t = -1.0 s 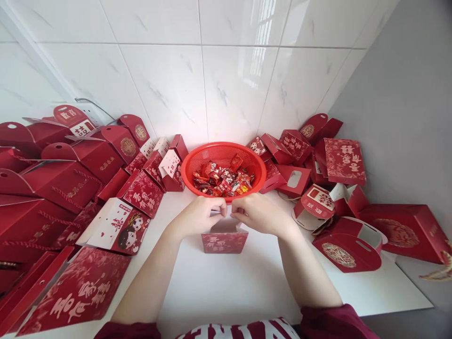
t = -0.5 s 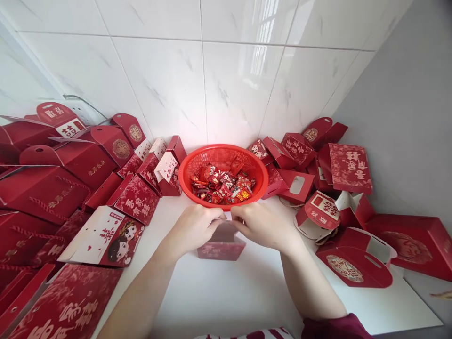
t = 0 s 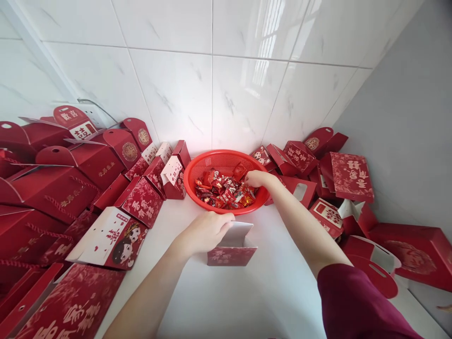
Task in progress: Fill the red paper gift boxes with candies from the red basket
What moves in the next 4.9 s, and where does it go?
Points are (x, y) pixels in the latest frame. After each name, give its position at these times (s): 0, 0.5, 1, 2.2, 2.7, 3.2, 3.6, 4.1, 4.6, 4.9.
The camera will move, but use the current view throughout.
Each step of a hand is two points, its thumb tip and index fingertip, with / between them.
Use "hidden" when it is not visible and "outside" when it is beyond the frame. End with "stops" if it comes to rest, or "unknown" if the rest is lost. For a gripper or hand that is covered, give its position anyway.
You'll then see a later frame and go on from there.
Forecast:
small dark red wrapped candy: hidden hidden (222, 185) (230, 201) (250, 181) hidden hidden hidden hidden hidden
left hand: (230, 221)/(226, 233) (231, 225)/(226, 238) (234, 227)/(231, 239) (228, 210)/(225, 208) (227, 224)/(230, 217) (229, 255)/(234, 244) (230, 257)/(235, 242) (231, 255)/(233, 240) (228, 249)/(230, 239) (222, 205)/(216, 209)
right hand: (241, 184)/(244, 183) (216, 211)/(207, 204) (226, 191)/(219, 184) (233, 209)/(236, 201) (246, 189)/(246, 181) (214, 193)/(211, 193) (213, 183)/(213, 178) (219, 180)/(221, 176) (212, 176)/(213, 174) (216, 181)/(220, 195)

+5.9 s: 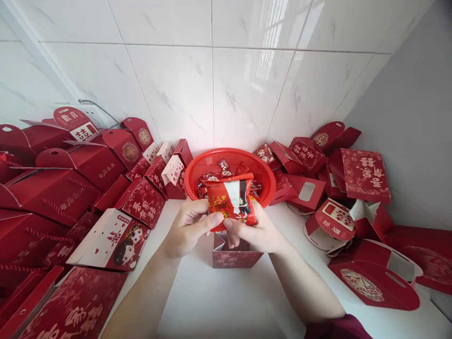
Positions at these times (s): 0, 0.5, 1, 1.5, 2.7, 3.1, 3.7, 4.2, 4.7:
large red candy packet with bride and groom: (231, 200) (229, 196) (233, 192) (230, 208) (232, 207) (224, 208) (228, 200) (223, 197) (228, 193)
left hand: (223, 214)/(226, 229) (221, 212)/(221, 222) (223, 210)/(223, 214) (215, 218)/(215, 220) (231, 217)/(225, 216) (227, 220)/(228, 214) (229, 211)/(230, 207) (222, 207)/(219, 207) (225, 207)/(221, 212)
right hand: (224, 222)/(235, 243) (224, 218)/(217, 229) (229, 203)/(231, 225) (237, 216)/(235, 202) (241, 211)/(236, 196) (232, 219)/(231, 211) (231, 204)/(231, 203) (232, 202)/(225, 204) (234, 197)/(237, 203)

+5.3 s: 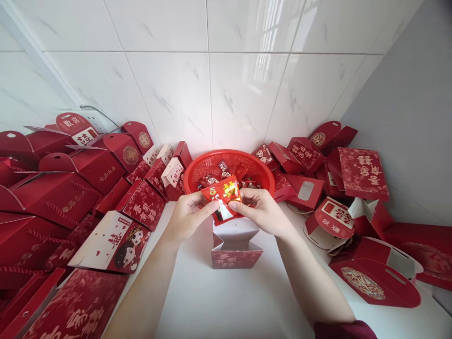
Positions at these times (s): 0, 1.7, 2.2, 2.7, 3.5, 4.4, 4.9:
red floral paper gift box: (235, 248) (226, 242) (230, 249) (228, 239) (227, 242) (227, 235) (227, 238)
large red candy packet with bride and groom: (223, 199) (234, 251) (231, 249) (227, 246) stops
left hand: (221, 204)/(224, 198) (223, 253)/(236, 232) (219, 240)/(220, 248) (218, 251)/(228, 236) (213, 259)/(221, 244) (215, 250)/(221, 238) (216, 253)/(222, 237)
right hand: (230, 203)/(228, 204) (248, 242)/(238, 251) unknown

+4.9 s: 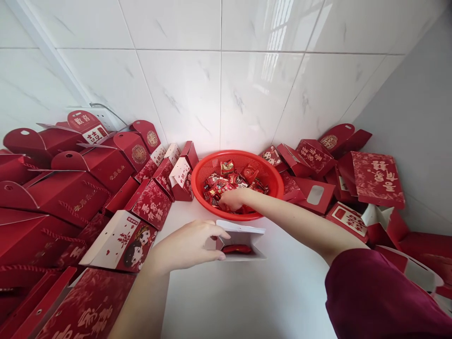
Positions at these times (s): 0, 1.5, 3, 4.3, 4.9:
left hand: (227, 256)/(232, 240) (236, 254)/(240, 238) (231, 262)/(231, 250) stops
right hand: (233, 209)/(226, 212) (257, 207)/(249, 229) unknown

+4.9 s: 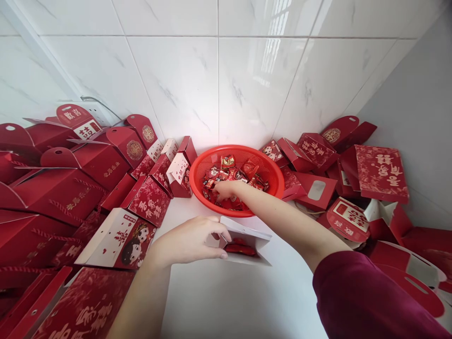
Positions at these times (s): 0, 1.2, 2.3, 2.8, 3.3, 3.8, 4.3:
red floral paper gift box: (244, 244) (251, 231) (247, 240) (246, 242) (241, 251) (175, 207) (174, 203)
small red wrapped candy: (214, 195) (307, 268) hidden hidden hidden hidden hidden
left hand: (231, 258)/(233, 246) (236, 235)/(249, 213) (228, 223)/(237, 223) (228, 237)/(229, 239) (235, 231)/(222, 248) (168, 193)/(163, 198) (171, 186)/(164, 189)
right hand: (219, 203)/(218, 199) (296, 270)/(284, 251) unknown

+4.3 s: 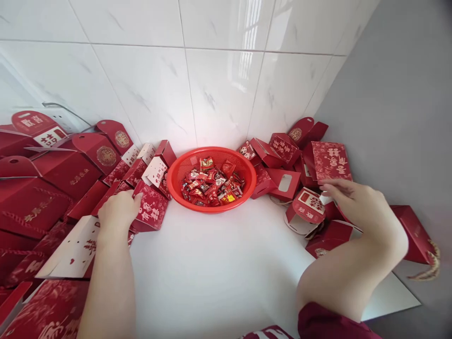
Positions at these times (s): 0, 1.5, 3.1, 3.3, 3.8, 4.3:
red gift box with window: (282, 183) (281, 178) (206, 217) (194, 246) (197, 231) (195, 241)
left hand: (146, 192)/(141, 196) (149, 186)/(143, 175) unknown
right hand: (329, 188)/(322, 186) (285, 188)/(293, 163) (246, 199)/(238, 187) (242, 210)/(236, 175) (285, 176)/(235, 165) (200, 223)/(196, 226)

